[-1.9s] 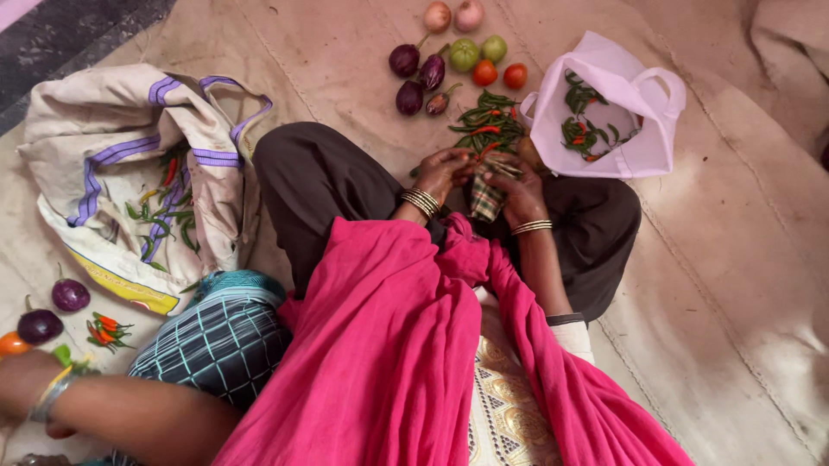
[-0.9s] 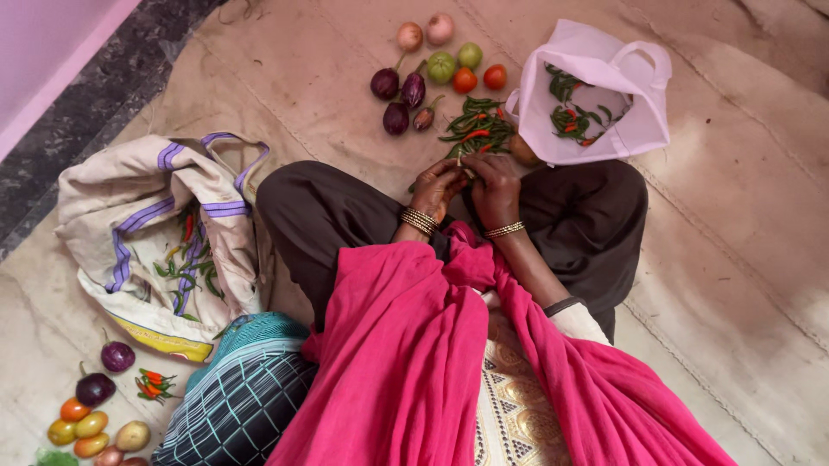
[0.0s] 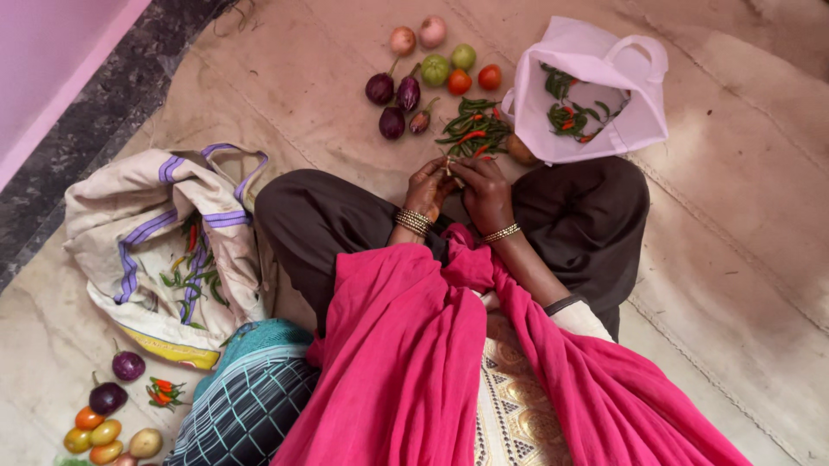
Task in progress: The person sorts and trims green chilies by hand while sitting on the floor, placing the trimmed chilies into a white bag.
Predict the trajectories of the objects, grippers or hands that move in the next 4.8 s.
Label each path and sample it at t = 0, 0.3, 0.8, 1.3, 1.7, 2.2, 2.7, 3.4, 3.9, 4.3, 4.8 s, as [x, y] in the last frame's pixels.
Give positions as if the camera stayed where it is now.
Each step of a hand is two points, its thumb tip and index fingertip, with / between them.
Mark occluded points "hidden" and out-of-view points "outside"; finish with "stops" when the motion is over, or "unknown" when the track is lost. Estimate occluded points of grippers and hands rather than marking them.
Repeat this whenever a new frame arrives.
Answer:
right hand: [468, 179]/[451, 163] [464, 192]/[450, 175] [472, 187]/[456, 169] [471, 204]/[454, 188] [464, 193]/[450, 175] [462, 205]/[450, 190] [453, 195]/[444, 175] [462, 190]/[447, 169] [462, 208]/[449, 192] [465, 193]/[452, 171] [465, 200]/[449, 185]

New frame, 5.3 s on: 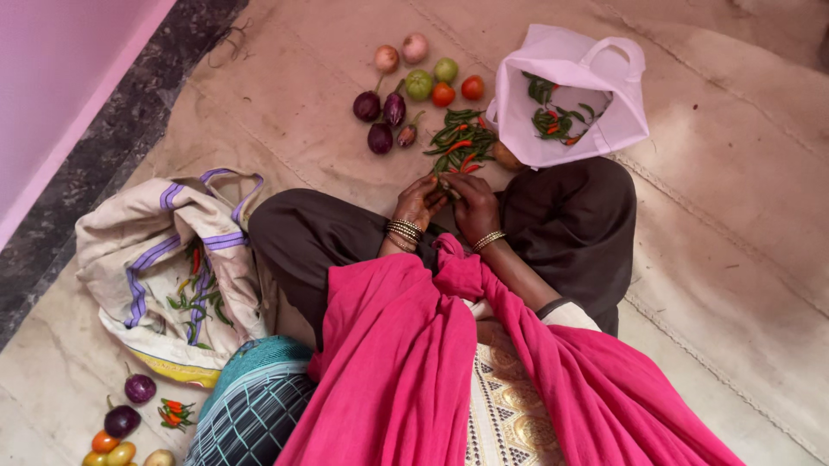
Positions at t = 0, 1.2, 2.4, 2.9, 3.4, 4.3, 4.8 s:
right hand: [458, 196]/[446, 176] [454, 211]/[435, 195] [444, 203]/[431, 181] [452, 207]/[439, 186] [448, 215]/[426, 202] [441, 201]/[426, 186] [443, 216]/[423, 203]

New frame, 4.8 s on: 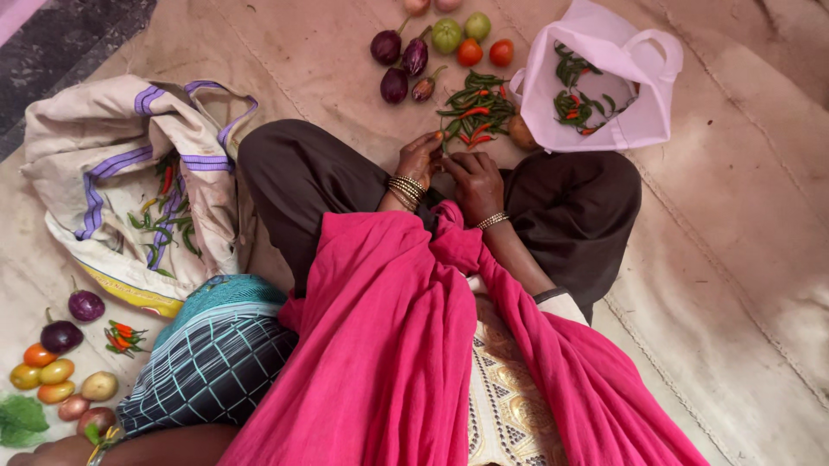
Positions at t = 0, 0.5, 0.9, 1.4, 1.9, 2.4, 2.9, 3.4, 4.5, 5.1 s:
handful of green chilies: [444, 145] [445, 142] [439, 145] [447, 143] [443, 131] [443, 131] [434, 130] [444, 138] [439, 132] [459, 122]
left hand: [438, 138]/[443, 134] [441, 135]/[447, 131] [436, 131]/[442, 127] [444, 136]/[449, 130] [435, 127]/[444, 119] [437, 123]/[445, 117] [438, 124]/[448, 116] [436, 126]/[446, 121] [433, 129]/[440, 123] [461, 112]/[462, 109]
right hand: [460, 178]/[443, 160] [458, 162]/[447, 146] [460, 180]/[444, 162] [464, 162]/[454, 138] [461, 148]/[456, 128] [454, 164]/[433, 148] [444, 146]/[427, 126] [449, 169]/[435, 153] [456, 151]/[440, 134] [532, 143]/[531, 135]

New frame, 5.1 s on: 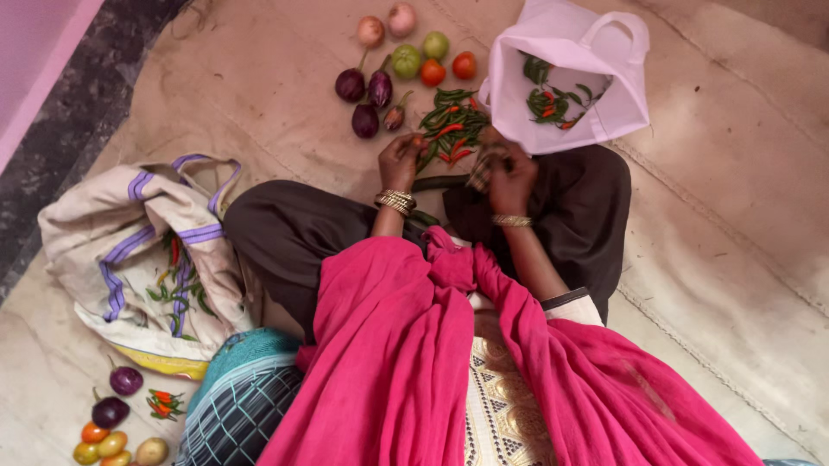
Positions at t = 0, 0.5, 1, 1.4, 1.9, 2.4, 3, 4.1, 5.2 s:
small checkered cloth: [486, 166] [504, 156] [526, 141] [542, 130] [560, 118] [559, 113] [558, 106] [450, 190] [425, 195]
left hand: [419, 136]/[421, 132] [498, 130]/[501, 120] [554, 111]/[539, 89] [539, 103]/[541, 89] [533, 94]/[534, 83] [533, 88]/[531, 80] [533, 77]/[531, 73] [429, 177]/[430, 166] [427, 174]/[427, 153]
right hand: [493, 152]/[489, 145] [508, 142]/[513, 131] [568, 100]/[578, 99] [556, 96]/[558, 96] [578, 89]/[580, 81] [536, 80]/[546, 70] [573, 92]/[608, 64] [441, 186]/[441, 172] [433, 196]/[419, 180]

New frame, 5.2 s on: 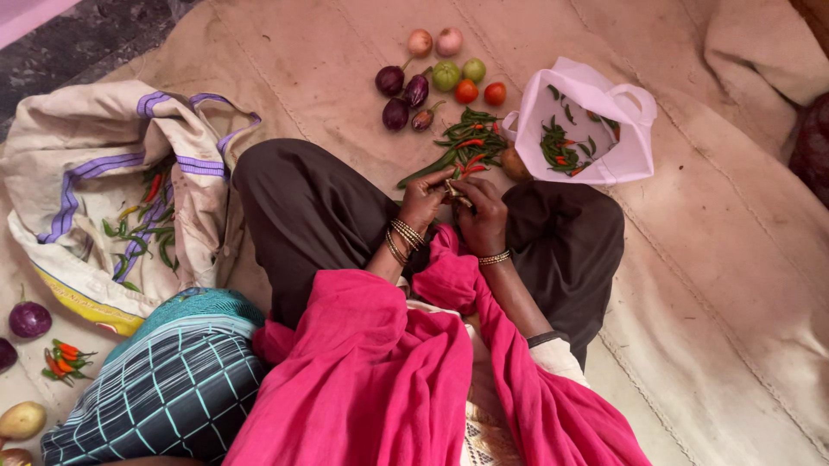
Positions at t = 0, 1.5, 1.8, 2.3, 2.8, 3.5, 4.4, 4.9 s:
small checkered cloth: [459, 195] [476, 185] [473, 187] [478, 185] [484, 191] [485, 190] [476, 183] [465, 190]
right hand: [464, 199]/[459, 179] [477, 184]/[477, 168] [477, 190]/[470, 170] [479, 187]/[477, 168] [480, 192]/[477, 174] [477, 187]/[475, 173] [478, 190]/[475, 168] [470, 196]/[459, 181]

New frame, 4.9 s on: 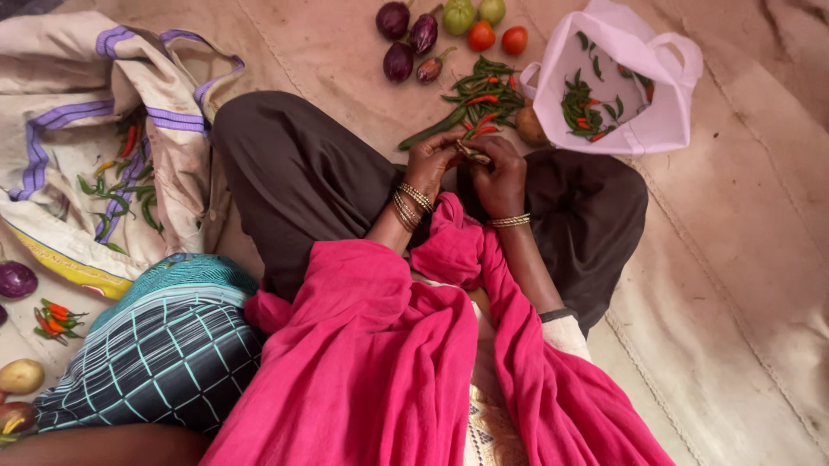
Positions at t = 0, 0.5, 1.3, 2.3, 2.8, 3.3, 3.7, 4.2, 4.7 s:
small checkered cloth: [475, 154] [478, 153] [475, 152] [491, 148] [476, 157] [480, 150] [488, 157] [476, 156] [486, 149]
right hand: [480, 161]/[470, 143] [483, 159]/[474, 133] [482, 161]/[471, 140] [490, 153]/[486, 132] [483, 166]/[471, 147] [484, 155]/[479, 133] [485, 161]/[480, 145] [484, 159]/[473, 142] [487, 153]/[482, 132]

